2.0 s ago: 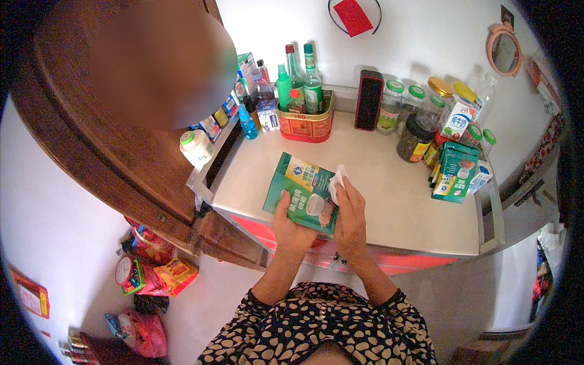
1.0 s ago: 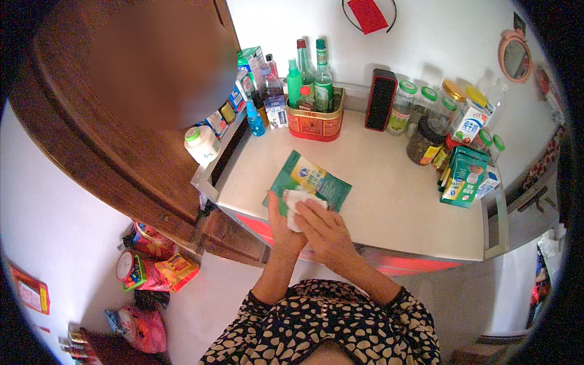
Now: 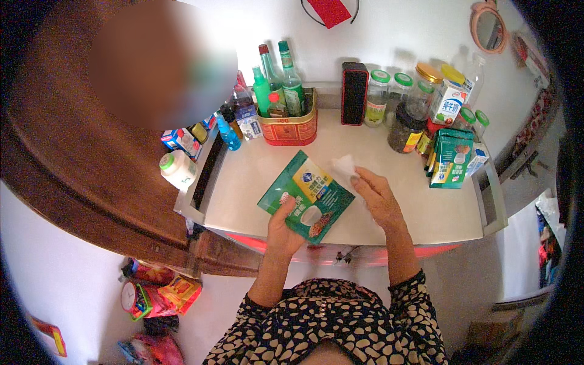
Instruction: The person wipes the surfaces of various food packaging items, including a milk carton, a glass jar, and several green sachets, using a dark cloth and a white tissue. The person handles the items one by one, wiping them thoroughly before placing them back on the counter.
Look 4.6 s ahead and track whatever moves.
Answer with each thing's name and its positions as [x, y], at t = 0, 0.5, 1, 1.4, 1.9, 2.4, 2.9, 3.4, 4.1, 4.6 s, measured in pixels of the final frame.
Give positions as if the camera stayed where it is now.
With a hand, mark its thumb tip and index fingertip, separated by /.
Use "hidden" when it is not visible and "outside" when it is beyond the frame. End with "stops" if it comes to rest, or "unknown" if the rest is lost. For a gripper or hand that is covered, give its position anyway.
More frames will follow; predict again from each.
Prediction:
green sachet: [307, 197] [312, 179] [294, 197] [323, 198] [292, 193] [291, 193] [310, 185] [310, 192] [351, 199] [340, 196]
white tissue: [344, 167] [339, 187] [306, 184] [276, 197] [283, 235] [298, 223] [278, 201] [362, 214] [384, 230] [349, 205]
left hand: [290, 199]/[299, 186] [302, 197]/[294, 183] [281, 199]/[301, 187] [278, 206]/[301, 192] [254, 204]/[281, 190] [257, 201]/[281, 184] [257, 205]/[288, 185] [262, 192]/[293, 173] [325, 202]/[331, 188] [322, 197]/[331, 190]
right hand: [352, 186]/[348, 173] [338, 202]/[342, 198] [319, 202]/[314, 179] [296, 206]/[281, 188] [300, 243]/[288, 225] [313, 236]/[304, 214] [292, 215]/[283, 194] [355, 235]/[358, 209] [372, 220]/[368, 220] [362, 217]/[363, 193]

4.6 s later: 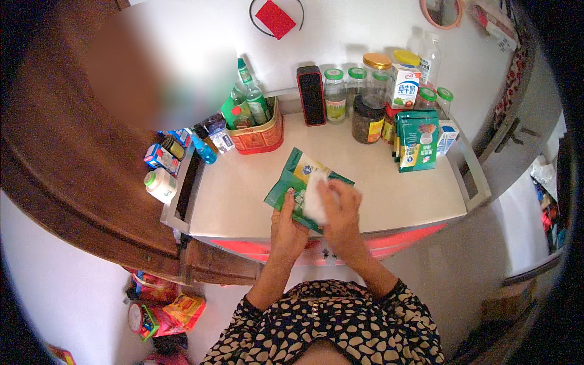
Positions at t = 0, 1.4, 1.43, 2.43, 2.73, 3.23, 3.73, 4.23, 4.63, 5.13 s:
green sachet: [303, 190] [437, 151] [438, 153] [444, 149] stops
white tissue: [315, 197] [427, 214] [426, 215] [423, 219] [430, 215] [411, 207] [414, 200] [363, 200] [360, 198] [356, 197]
left hand: [289, 193]/[298, 186] [428, 151]/[428, 145] [430, 152]/[427, 145] [425, 165]/[417, 137] [418, 158]/[406, 134] [274, 153]/[251, 145] [247, 137]/[232, 133] [251, 137]/[236, 125] [256, 120]/[239, 112] [248, 104]/[238, 100]
right hand: [330, 208]/[326, 184] [421, 228]/[430, 208] [421, 228]/[430, 208] [430, 226]/[429, 211] [437, 223]/[434, 206] [422, 217]/[420, 201] [420, 212]/[420, 194] [373, 210]/[370, 195] [370, 210]/[365, 193] [366, 210]/[363, 194]

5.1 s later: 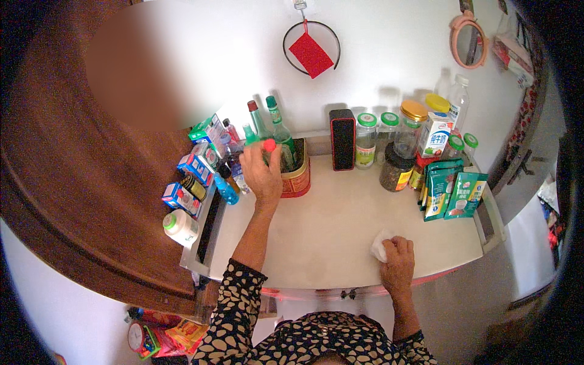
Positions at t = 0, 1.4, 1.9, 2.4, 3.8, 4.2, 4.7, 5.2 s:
white tissue: [381, 245] [339, 272] [309, 267] [229, 295] [208, 345] [235, 339] [250, 317] [267, 326]
small flat glass bottle with red cap: [272, 159] [309, 293] [276, 321] [241, 340] [208, 350] [200, 332] [213, 334] [206, 335]
left hand: [277, 149]/[266, 144] [309, 288]/[299, 255] [268, 315]/[260, 291] [237, 343]/[235, 324] [184, 354]/[198, 321] [201, 333]/[198, 315] [205, 326]/[195, 309] [192, 325]/[194, 310]
right hand: [389, 258]/[388, 243] [335, 299]/[326, 288] [323, 287]/[313, 268] [238, 305]/[230, 295] [224, 352]/[203, 342] [250, 346]/[228, 343] [245, 322]/[237, 320] [266, 330]/[266, 324]

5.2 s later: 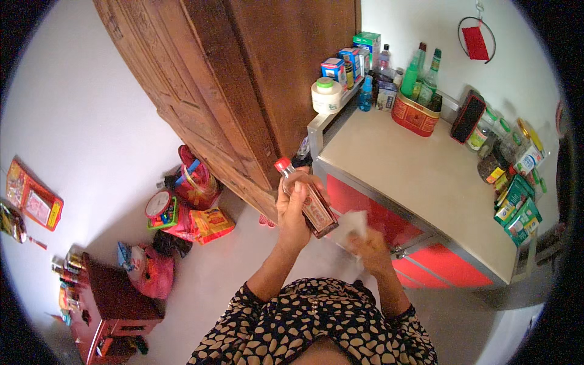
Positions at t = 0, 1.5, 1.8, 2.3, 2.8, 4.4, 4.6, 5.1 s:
white tissue: [351, 228] [308, 201] [328, 222] [413, 214] [467, 230] [465, 233] [464, 192] [434, 85]
small flat glass bottle with red cap: [309, 200] [295, 188] [308, 194] [413, 185] [467, 144] [484, 143] stops
left hand: [301, 183]/[305, 171] [292, 191]/[307, 176] [284, 184]/[297, 165] [404, 190]/[398, 164] [459, 150]/[456, 134] [413, 82]/[400, 69] [411, 75]/[397, 64] [416, 66]/[411, 62]
right hand: [351, 230]/[349, 227] [314, 228]/[315, 198] [337, 240]/[338, 222] [398, 223]/[397, 214] [464, 235]/[471, 225] [463, 237]/[467, 232] [468, 206]/[471, 194] [437, 82]/[438, 71]

